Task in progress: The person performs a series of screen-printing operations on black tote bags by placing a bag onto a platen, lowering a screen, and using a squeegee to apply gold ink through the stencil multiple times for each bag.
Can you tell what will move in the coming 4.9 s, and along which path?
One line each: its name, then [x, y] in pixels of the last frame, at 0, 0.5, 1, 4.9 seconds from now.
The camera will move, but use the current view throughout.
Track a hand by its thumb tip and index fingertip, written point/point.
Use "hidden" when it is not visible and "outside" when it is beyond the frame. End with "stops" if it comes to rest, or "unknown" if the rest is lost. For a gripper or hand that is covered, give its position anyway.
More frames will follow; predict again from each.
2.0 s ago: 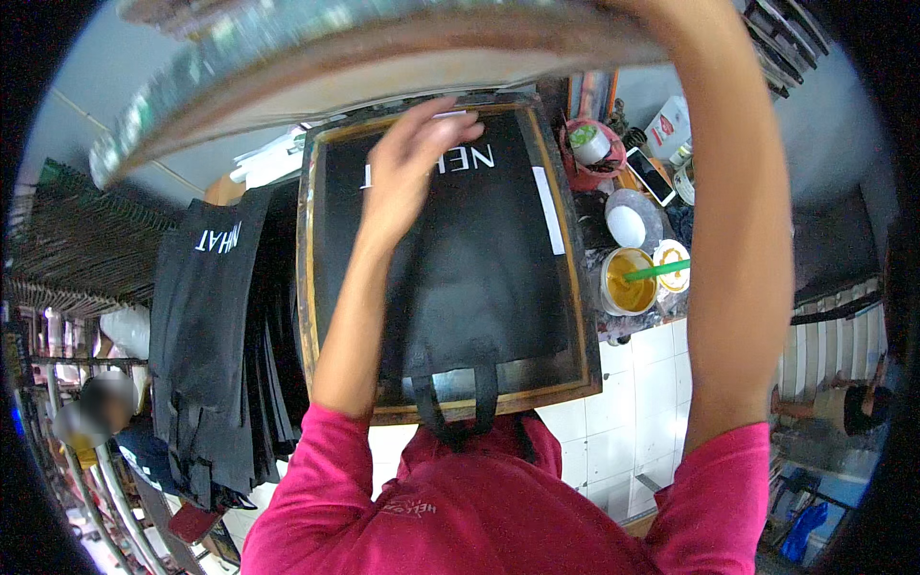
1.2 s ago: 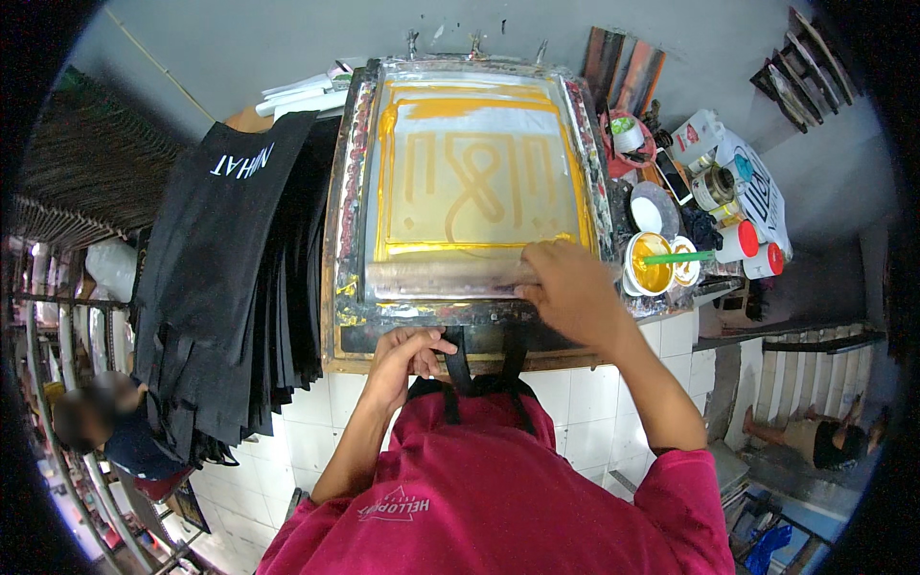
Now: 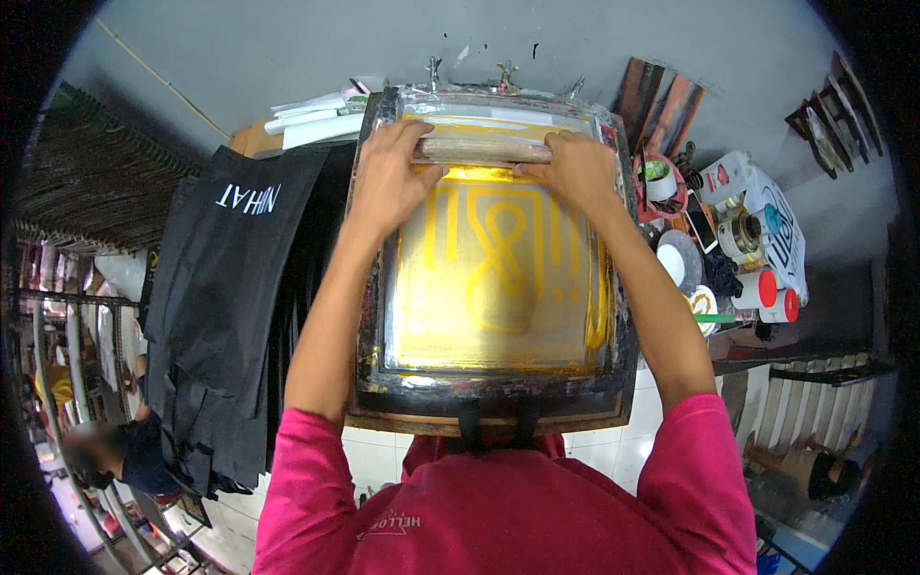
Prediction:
wooden squeegee: [486, 148] [489, 224] [486, 363] hidden
black tote bag: [218, 295] [218, 295] [218, 295] [499, 264]
left hand: [438, 155]/[426, 130] [438, 232]/[428, 208] [424, 377]/[421, 354] [599, 209]/[566, 141]
right hand: [519, 174]/[554, 154] [528, 244]/[565, 224] [544, 371]/[563, 354] unknown

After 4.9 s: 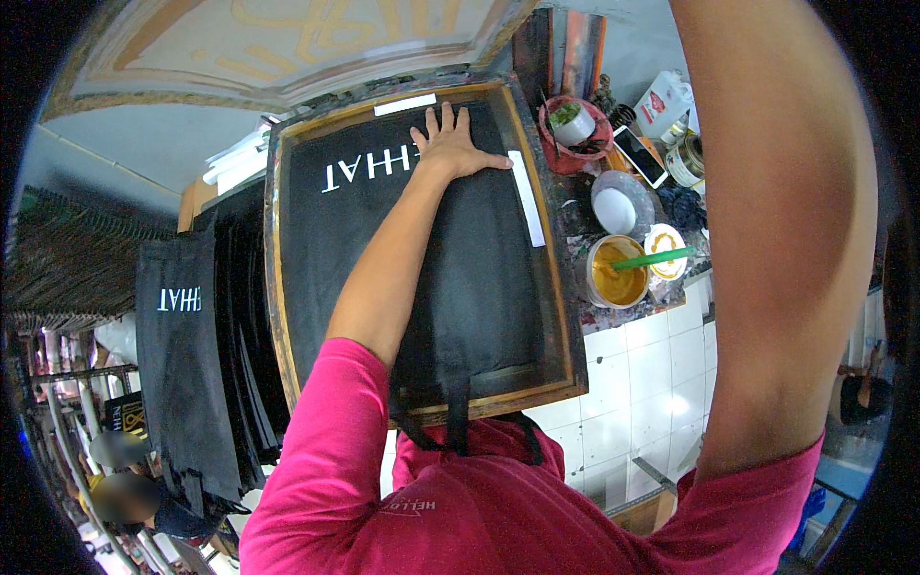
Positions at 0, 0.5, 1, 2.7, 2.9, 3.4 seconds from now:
wooden squeegee: hidden hidden hidden [377, 116] [357, 145] [379, 227]
black tote bag: [424, 252] [424, 247] [426, 401] stops
left hand: [508, 169]/[463, 111] [515, 165]/[460, 108] [464, 108]/[423, 68] [350, 389]/[375, 388] [308, 192]/[297, 169] [332, 249]/[324, 227]

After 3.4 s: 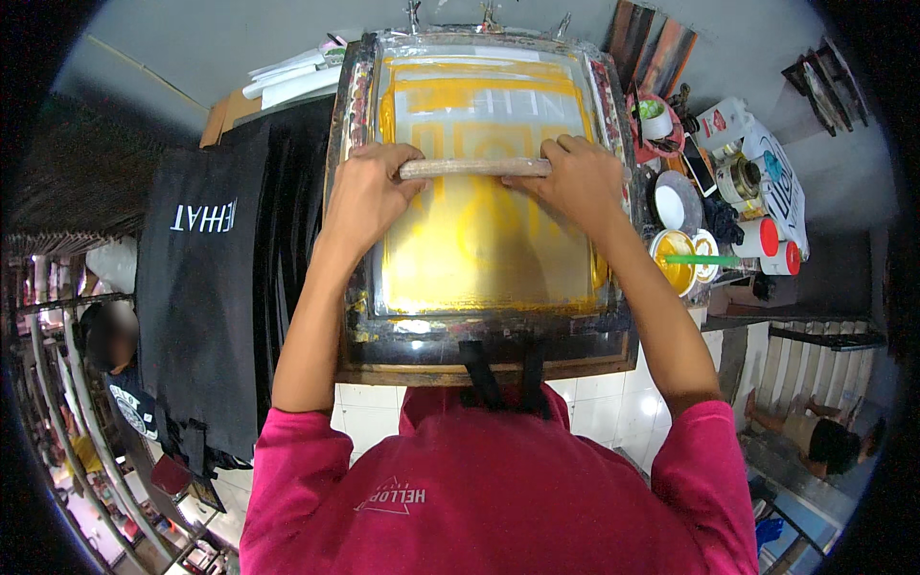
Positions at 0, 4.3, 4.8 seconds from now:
black tote bag: [201, 299] [499, 210] [498, 204]
left hand: [422, 181]/[417, 155] [592, 153]/[555, 82] [593, 144]/[549, 73]

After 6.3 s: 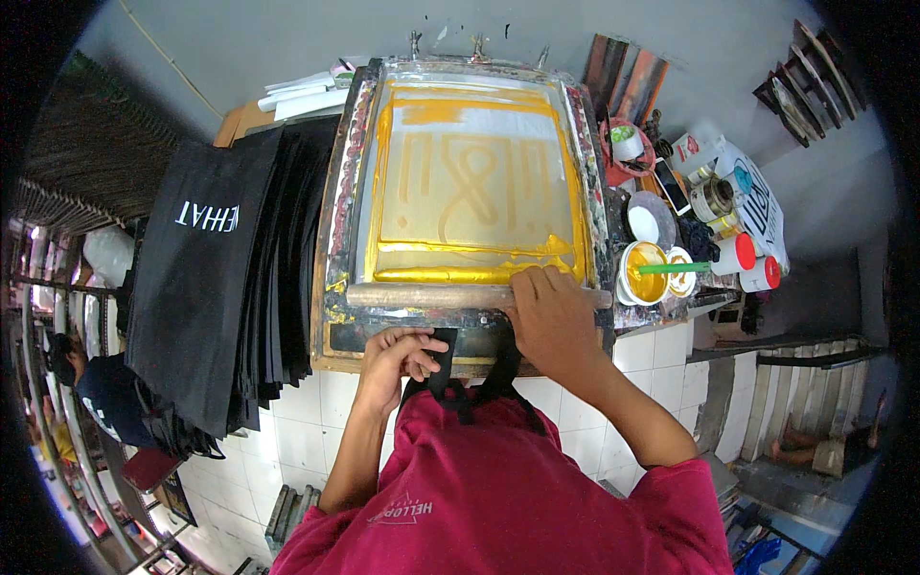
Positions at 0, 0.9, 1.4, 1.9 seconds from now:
wooden squeegee: [477, 296] [472, 102] [465, 153] [464, 290]
left hand: [418, 338]/[430, 334] [403, 197]/[411, 188] [417, 162]/[406, 143] [396, 302]/[397, 274]
right hand: [516, 300]/[520, 286] [498, 118]/[530, 102] [495, 172]/[532, 153] [514, 297]/[537, 275]

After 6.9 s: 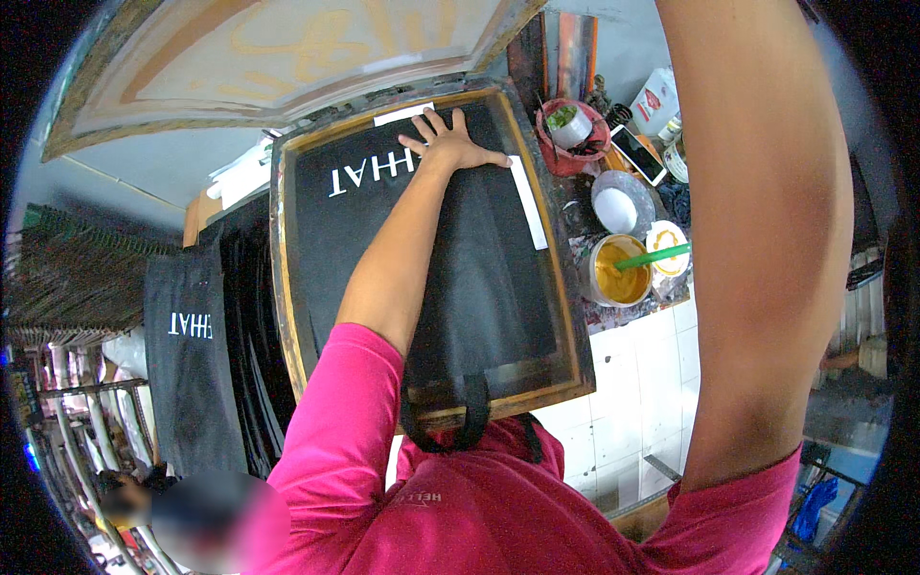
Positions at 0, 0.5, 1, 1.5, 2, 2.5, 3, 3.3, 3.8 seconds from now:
screen-printing frame with stencil: hidden [369, 233] [408, 232] [415, 242] [404, 244] [404, 244] [404, 244] [404, 244] [330, 226]
wooden squeegee: hidden [312, 247] [412, 335] [375, 125] [367, 150] [384, 229] [416, 355] [435, 354] [268, 217]
black tote bag: [431, 256] [437, 401] stops
left hand: [509, 163]/[451, 111] [317, 383]/[347, 384] [395, 400]/[405, 393] [382, 401]/[409, 395] [322, 174]/[310, 153] [339, 254]/[328, 236] [363, 387]/[353, 362] [371, 393]/[311, 346] [235, 344]/[125, 342]

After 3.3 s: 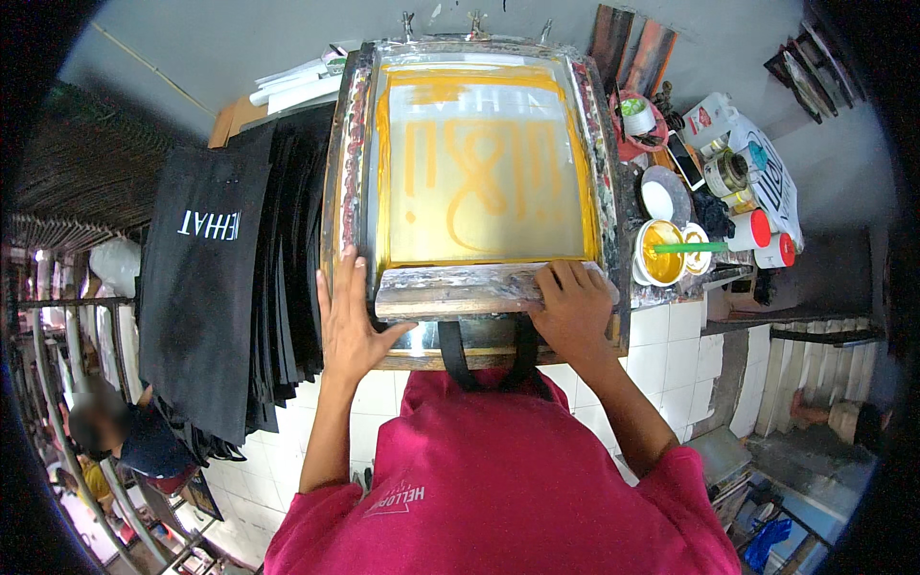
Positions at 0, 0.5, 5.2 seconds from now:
screen-printing frame with stencil: [479, 175] [443, 128] hidden
wooden squeegee: [492, 290] [451, 72] hidden
left hand: [410, 323]/[365, 258] [320, 215]/[156, 196] unknown
right hand: [530, 301]/[543, 280] [638, 113]/[656, 79] unknown

